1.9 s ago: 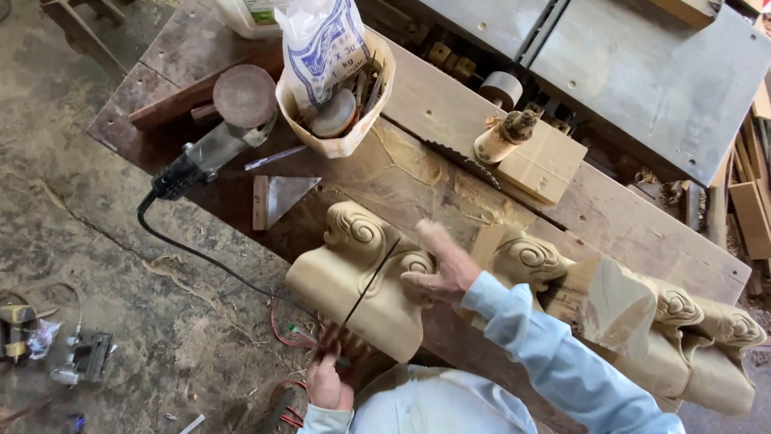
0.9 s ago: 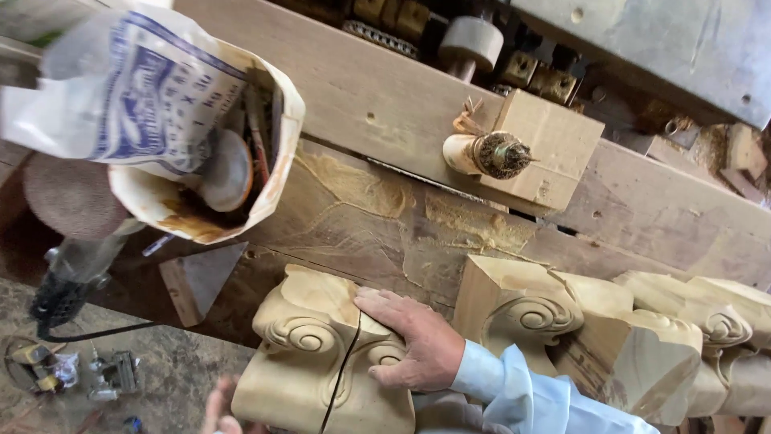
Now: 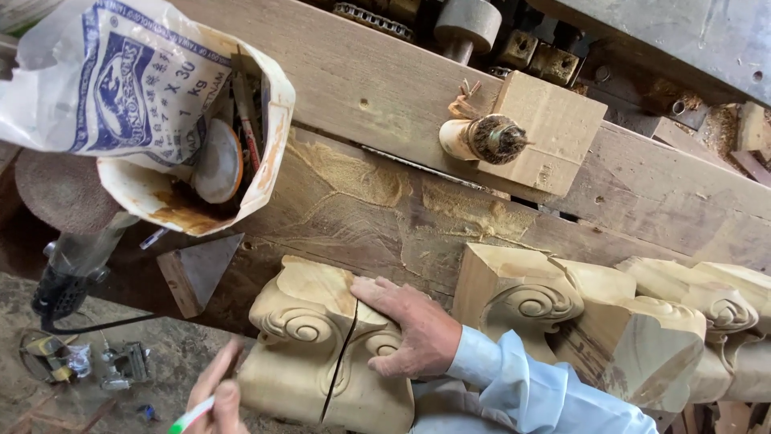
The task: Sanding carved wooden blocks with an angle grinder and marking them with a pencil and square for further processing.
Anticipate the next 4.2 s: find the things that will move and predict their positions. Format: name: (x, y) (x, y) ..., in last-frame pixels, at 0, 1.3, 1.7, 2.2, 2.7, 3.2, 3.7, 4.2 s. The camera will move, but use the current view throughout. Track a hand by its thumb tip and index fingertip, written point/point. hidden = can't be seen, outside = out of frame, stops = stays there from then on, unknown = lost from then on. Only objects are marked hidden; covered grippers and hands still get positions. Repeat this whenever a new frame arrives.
carved wooden scroll block: (371, 368) (376, 371) (376, 362) (376, 370) (373, 376) (383, 351) (375, 368) (377, 371)
green-capped marker: (193, 415) (218, 345) (176, 376) (380, 397) (402, 350) (225, 428) (228, 219) (197, 252)
blue and white pen: (154, 237) (154, 237) (154, 237) (154, 237) (154, 237) (154, 237) (154, 237) (154, 255)
left hand: (228, 385)/(230, 349) (254, 337)/(249, 315) (201, 363)/(206, 342) (342, 405)/(316, 392) (423, 383)/(398, 390) outside/(259, 418) (196, 210)/(196, 216) (154, 262)/(152, 275)
right hand: (380, 365)/(353, 288) (377, 354)/(352, 285) (375, 344)/(347, 288) (373, 345)/(368, 326) (372, 346)/(371, 331) (376, 328)/(360, 285) (371, 353)/(343, 290) (374, 353)/(348, 284)

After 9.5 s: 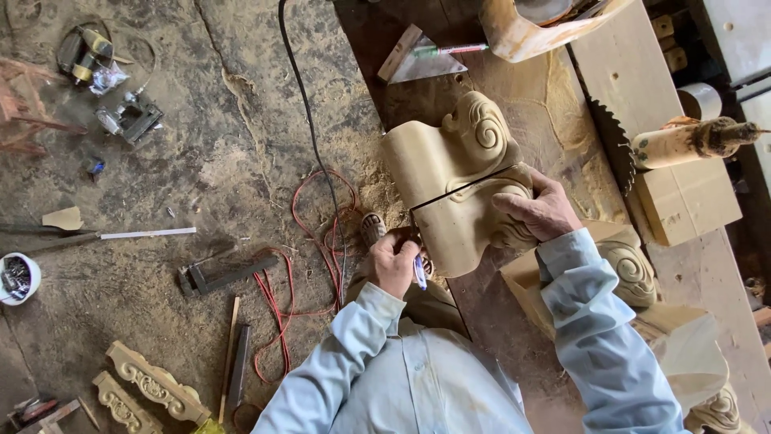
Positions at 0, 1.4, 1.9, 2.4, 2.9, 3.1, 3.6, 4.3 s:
blue and white pen: (418, 264) (416, 261) (416, 262) (354, 287) (412, 241) (410, 269) (348, 182) (401, 112)
left hand: (417, 245)/(419, 245) (422, 244)/(423, 241) (415, 243)/(414, 251) (357, 288)/(362, 261) (407, 252)/(412, 247) (401, 280)/(404, 273) (366, 192)/(363, 180) (409, 110)/(395, 125)
right hand: (484, 199)/(492, 175) (487, 199)/(494, 173) (485, 197)/(493, 171) (487, 199)/(494, 171) (482, 224)/(507, 177) (480, 225)/(509, 178) (427, 282)/(467, 215) (394, 270)/(481, 261)

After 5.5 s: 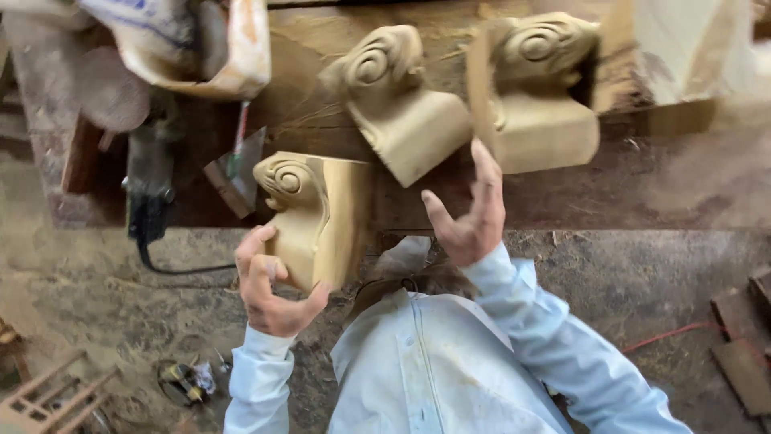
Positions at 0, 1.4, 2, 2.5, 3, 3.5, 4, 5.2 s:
carved wooden scroll block: (311, 219) (295, 202) stops
blue and white pen: hidden hidden (206, 161) (157, 229) (334, 373) (354, 320) (367, 305) (365, 299)
triangular metal square with wooden base: (236, 176) (248, 155) (218, 197) (198, 255) (350, 328) (311, 265) (298, 286) (299, 283)
left hand: (323, 277)/(279, 282) (270, 173)/(236, 140) (229, 183)/(223, 142) (181, 234)/(202, 207) (356, 332)/(353, 337) (363, 295)/(365, 292) (374, 282)/(378, 280) (362, 281)/(374, 277)
right hand: (429, 191)/(478, 146) (410, 228)/(410, 195) (401, 235)/(394, 210) (360, 245)/(347, 227) (369, 325)/(350, 302) (336, 243)/(307, 241) (322, 272)/(298, 256) (318, 263)/(297, 256)

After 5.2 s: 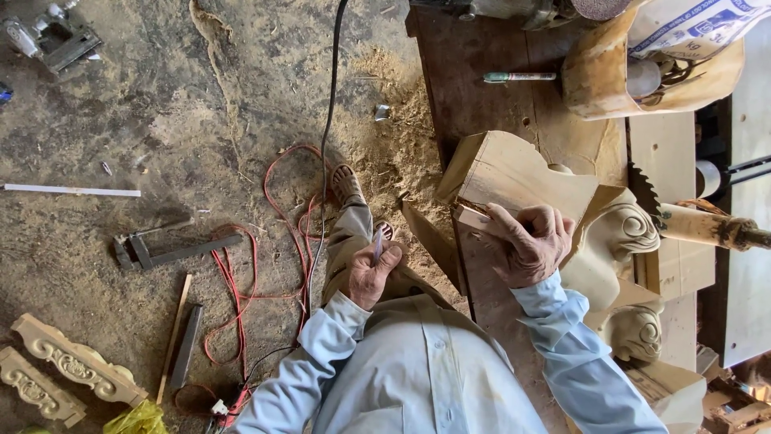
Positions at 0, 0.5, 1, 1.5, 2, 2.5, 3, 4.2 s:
blue and white pen: (377, 247) (377, 247) (403, 233) (429, 218) (437, 225) (425, 221) (434, 221) (428, 213)
left hand: (399, 240)/(404, 250) (402, 246)/(407, 255) (394, 247)/(404, 256) (425, 230)/(437, 222) (428, 238)/(439, 226) (419, 235)/(425, 221) (432, 234)/(440, 221) (427, 222)/(436, 221)

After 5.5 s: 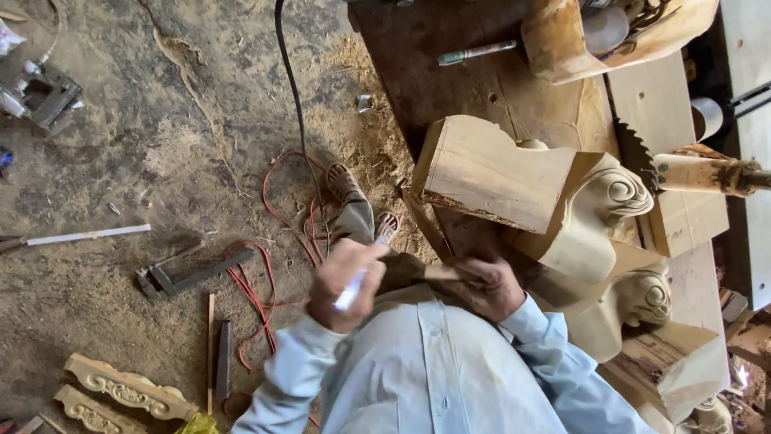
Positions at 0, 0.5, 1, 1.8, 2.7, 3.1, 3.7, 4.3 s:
carved wooden scroll block: (494, 172) (494, 172) (494, 172) (494, 172) (457, 134) (472, 124) (482, 148) (556, 175)
blue and white pen: (359, 280) (386, 278) (411, 288) (497, 238) (547, 119) (548, 114) (554, 151) (535, 241)
triangular metal square with wooden base: (441, 274) (397, 295) (421, 300) (503, 285) (518, 181) (515, 176) (511, 198) (493, 296)
left hand: (376, 263)/(387, 250) (410, 299)/(400, 267) (410, 289)/(414, 281) (410, 239)/(405, 228) (442, 124)/(426, 77) (459, 96)/(452, 62) (462, 82)/(468, 84) (448, 303)/(446, 299)
right hand: (437, 284)/(436, 271) (401, 300)/(391, 284) (428, 308)/(426, 287) (525, 278)/(517, 275) (533, 189)/(536, 202) (525, 185)/(531, 198) (522, 208)/(527, 204) (526, 328)/(538, 276)

